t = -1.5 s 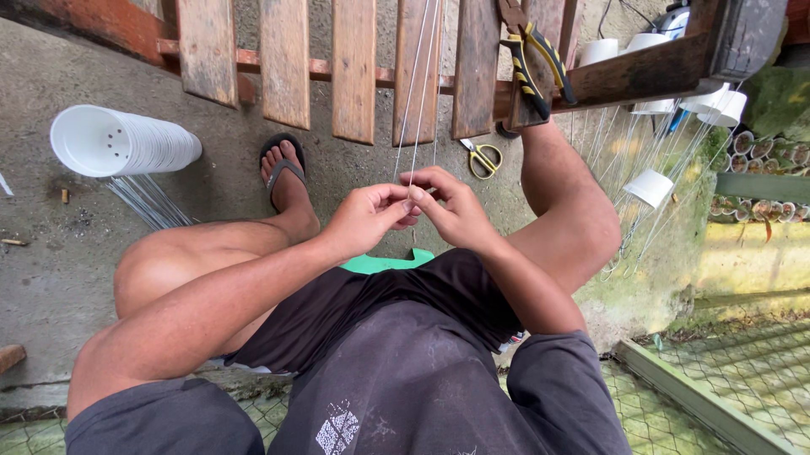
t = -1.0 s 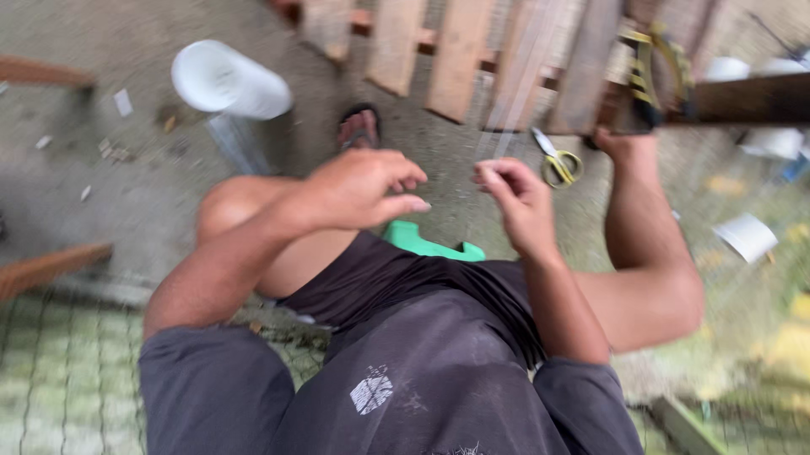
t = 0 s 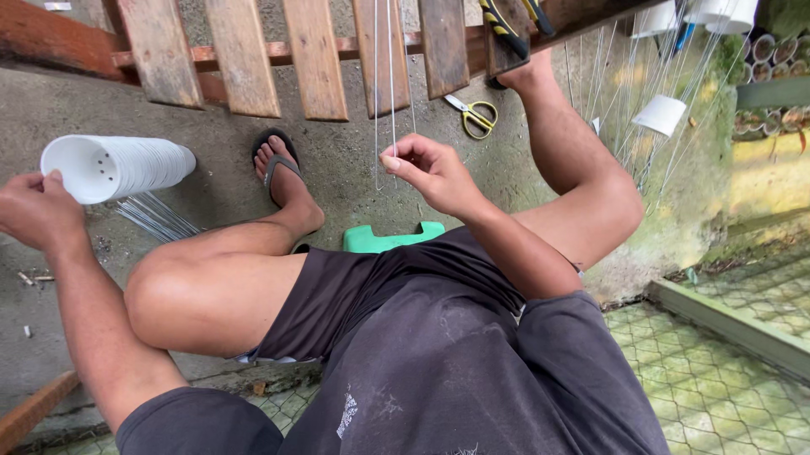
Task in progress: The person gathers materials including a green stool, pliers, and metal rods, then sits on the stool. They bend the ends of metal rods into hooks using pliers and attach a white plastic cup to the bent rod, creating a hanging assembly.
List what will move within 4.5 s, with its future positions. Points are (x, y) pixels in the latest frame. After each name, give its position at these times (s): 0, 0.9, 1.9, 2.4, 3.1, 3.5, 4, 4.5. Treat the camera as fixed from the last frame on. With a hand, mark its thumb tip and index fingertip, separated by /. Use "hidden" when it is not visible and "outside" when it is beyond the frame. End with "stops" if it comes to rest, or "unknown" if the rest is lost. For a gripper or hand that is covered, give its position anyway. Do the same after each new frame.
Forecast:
three-pronged metal wire hanger: (392, 78) (387, 111) (407, 124) (411, 101) (422, 107) (428, 116) (419, 96) (420, 95)
white plastic cup: (81, 169) (204, 239) (392, 228) (360, 249) (344, 231) (396, 217) (417, 196) (426, 220)
left hand: (58, 179)/(44, 172) (147, 262)/(155, 246) (377, 259)/(380, 228) (356, 212)/(360, 225) (355, 168)/(368, 165) (425, 164)/(427, 173) (449, 145)/(439, 158) (457, 169)/(446, 179)
right hand: (390, 163)/(385, 160) (386, 165)/(381, 161) (408, 168)/(399, 172) (410, 165)/(405, 163) (449, 199)/(450, 199) (477, 233)/(475, 231) (436, 231)/(427, 231) (434, 239)/(430, 243)

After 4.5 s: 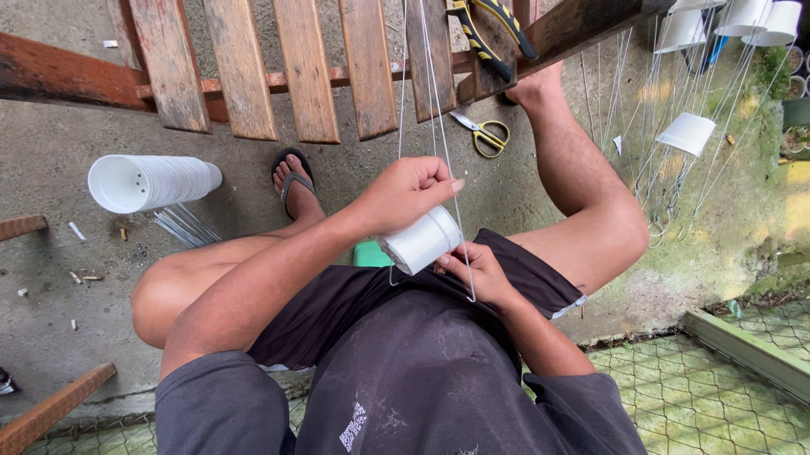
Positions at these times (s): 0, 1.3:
three-pronged metal wire hanger: (430, 114) (400, 120)
white plastic cup: (421, 238) (362, 199)
left hand: (457, 187)/(446, 197) (393, 148)/(390, 154)
right hand: (441, 258)/(438, 262) (435, 222)/(432, 214)

